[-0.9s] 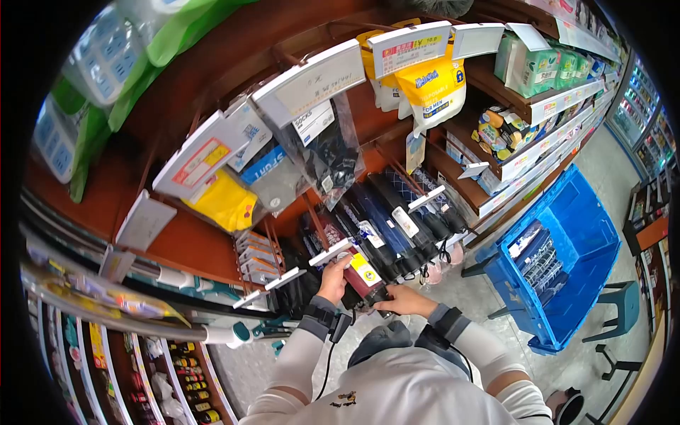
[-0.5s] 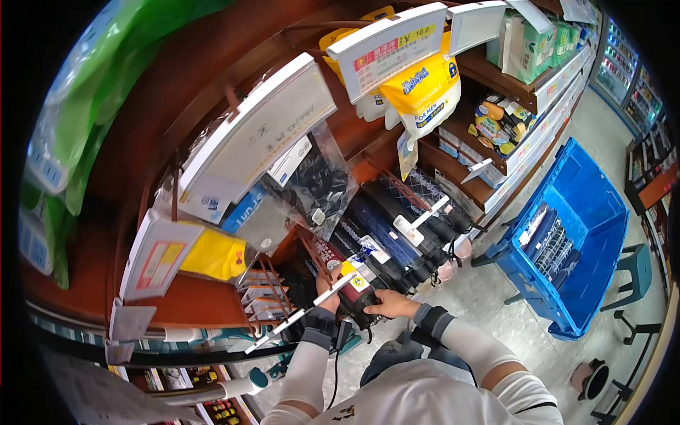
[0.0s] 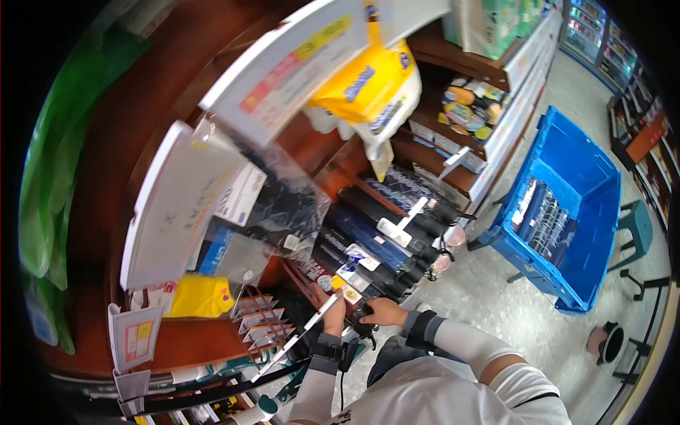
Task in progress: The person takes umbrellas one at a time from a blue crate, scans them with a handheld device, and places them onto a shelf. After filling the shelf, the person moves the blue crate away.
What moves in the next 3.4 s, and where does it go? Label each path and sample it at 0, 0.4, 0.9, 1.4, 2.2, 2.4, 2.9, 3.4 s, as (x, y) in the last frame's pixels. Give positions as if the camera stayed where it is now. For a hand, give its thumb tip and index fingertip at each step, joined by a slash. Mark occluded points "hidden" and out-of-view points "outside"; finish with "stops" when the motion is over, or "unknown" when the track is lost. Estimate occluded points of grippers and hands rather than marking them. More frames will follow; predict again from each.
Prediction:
maroon folded umbrella with yellow label: (338, 290) (343, 289) (410, 337) hidden hidden hidden hidden hidden
navy folded umbrella: (533, 210) (533, 210) (533, 210) (533, 210) (516, 213) (515, 214) (517, 213) (530, 219)
left hand: (336, 291)/(314, 284) (342, 291)/(317, 285) (480, 311)/(481, 290) (575, 258)/(572, 237) (521, 226)/(515, 224) (521, 232)/(512, 220) (520, 231)/(512, 221) (531, 223)/(530, 223)
right hand: (361, 321)/(370, 310) (408, 318)/(410, 304) (530, 348)/(532, 342) (546, 364)/(547, 361) (555, 364)/(552, 369) (553, 368)/(550, 373) (554, 366)/(551, 370) (563, 354)/(561, 359)

